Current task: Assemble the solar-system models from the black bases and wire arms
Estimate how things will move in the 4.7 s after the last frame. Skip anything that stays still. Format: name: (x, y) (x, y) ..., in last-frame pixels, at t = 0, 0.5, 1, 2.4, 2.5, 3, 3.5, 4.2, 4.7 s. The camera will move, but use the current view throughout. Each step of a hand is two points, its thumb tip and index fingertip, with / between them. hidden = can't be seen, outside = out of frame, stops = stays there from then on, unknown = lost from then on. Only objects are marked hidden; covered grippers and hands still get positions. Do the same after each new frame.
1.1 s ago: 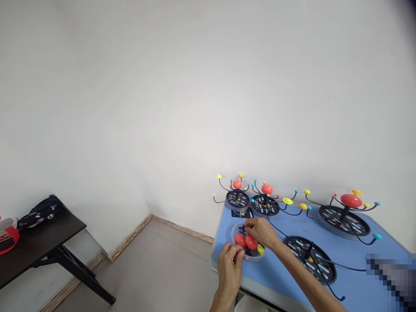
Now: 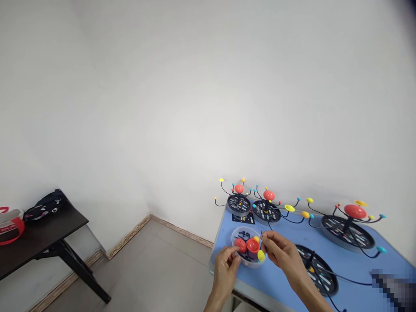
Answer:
short bent black wire arm: (262, 237) (281, 260) (308, 294) (322, 289) (325, 290) (341, 305) (351, 311) outside outside
short black plastic arm connector: hidden hidden hidden (281, 283) (281, 283) (296, 298) (311, 308) (311, 310) outside
left hand: (241, 255)/(242, 250) (241, 232)/(245, 237) (246, 235)/(248, 236) (282, 291)/(281, 274) (279, 289)/(285, 279) (299, 305)/(296, 290) (309, 309)/(306, 295) (312, 311)/(302, 299) outside/(302, 305)

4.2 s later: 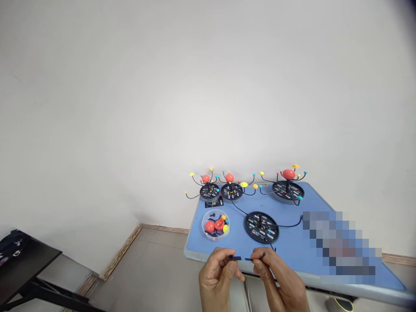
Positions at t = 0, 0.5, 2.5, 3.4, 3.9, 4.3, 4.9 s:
short bent black wire arm: (257, 257) (254, 260) hidden (245, 242) (247, 243) (256, 233) (278, 218)
short black plastic arm connector: (236, 258) (236, 262) (237, 254) (234, 254) (236, 254) (255, 243) (269, 226)
left hand: (234, 259)/(233, 253) (232, 262)/(233, 257) (235, 256)/(237, 249) (234, 254)/(233, 248) (234, 257)/(234, 250) (257, 245)/(259, 242) (271, 232)/(269, 221)

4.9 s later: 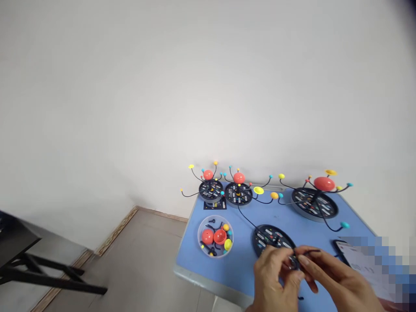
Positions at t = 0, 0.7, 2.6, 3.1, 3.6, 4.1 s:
short bent black wire arm: (309, 252) (289, 226) (288, 234) stops
short black plastic arm connector: (294, 260) (278, 234) (280, 241) stops
curved black wire arm: hidden hidden hidden hidden (216, 239) (227, 236)
left hand: (297, 271)/(296, 254) (277, 242)/(281, 233) (208, 245)/(214, 242) (203, 257)/(207, 245) (202, 256)/(207, 245) (206, 235)/(215, 227)
right hand: (298, 250)/(296, 251) (281, 228)/(280, 230) unknown

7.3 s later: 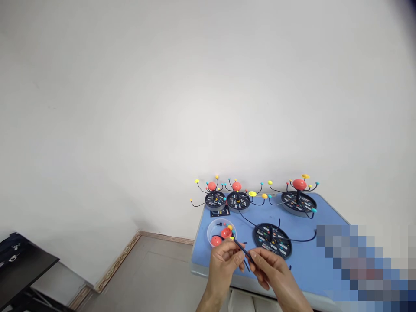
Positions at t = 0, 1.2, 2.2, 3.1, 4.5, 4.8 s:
curved black wire arm: (249, 257) (271, 250) (270, 271) (280, 272) (293, 265) (287, 266)
long black plastic arm connector: (239, 246) (239, 250) (255, 267) (256, 287) (252, 281) (251, 282)
left hand: (245, 249)/(246, 251) (237, 244)/(238, 246) (256, 273)/(253, 262) (258, 292)/(263, 277) (244, 285)/(244, 284) (240, 286)/(241, 282)
right hand: (249, 248)/(249, 268) (269, 251)/(266, 259) (271, 264)/(271, 272) (273, 273)/(268, 276) (286, 260)/(282, 271) (278, 263)/(277, 278)

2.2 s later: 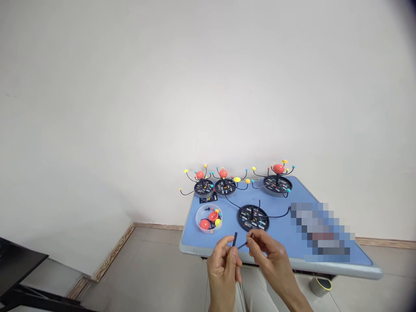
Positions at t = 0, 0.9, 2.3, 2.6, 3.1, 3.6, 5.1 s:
curved black wire arm: (246, 243) (253, 242) (264, 235) (259, 237) (258, 239) (259, 239) (251, 236)
long black plastic arm connector: (235, 241) (233, 256) stops
left hand: (234, 246)/(233, 238) (235, 259)/(241, 248) (223, 256)/(223, 255) (220, 257)/(221, 254) (221, 257)/(222, 253) (224, 257)/(226, 255) (220, 258)/(235, 270)
right hand: (247, 237)/(247, 244) (248, 244)/(244, 247) (257, 232)/(255, 242) (251, 235)/(251, 247) (250, 236)/(250, 249) (249, 238)/(249, 250) (243, 234)/(247, 250)

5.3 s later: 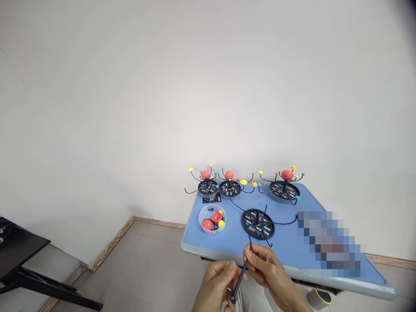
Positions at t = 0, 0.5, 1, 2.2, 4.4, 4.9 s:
curved black wire arm: (251, 247) (230, 233) (229, 225) (235, 218) (233, 214) (233, 214)
long black plastic arm connector: (239, 282) (242, 260) (249, 227) (252, 217) stops
left hand: (233, 259)/(247, 281) (239, 240)/(240, 252) (247, 220)/(248, 227) (247, 207)/(249, 217) (210, 222)/(214, 228) (211, 218)/(214, 224)
right hand: (245, 246)/(251, 265) (251, 250)/(245, 251) (260, 226)/(257, 227) (264, 214)/(259, 218) unknown

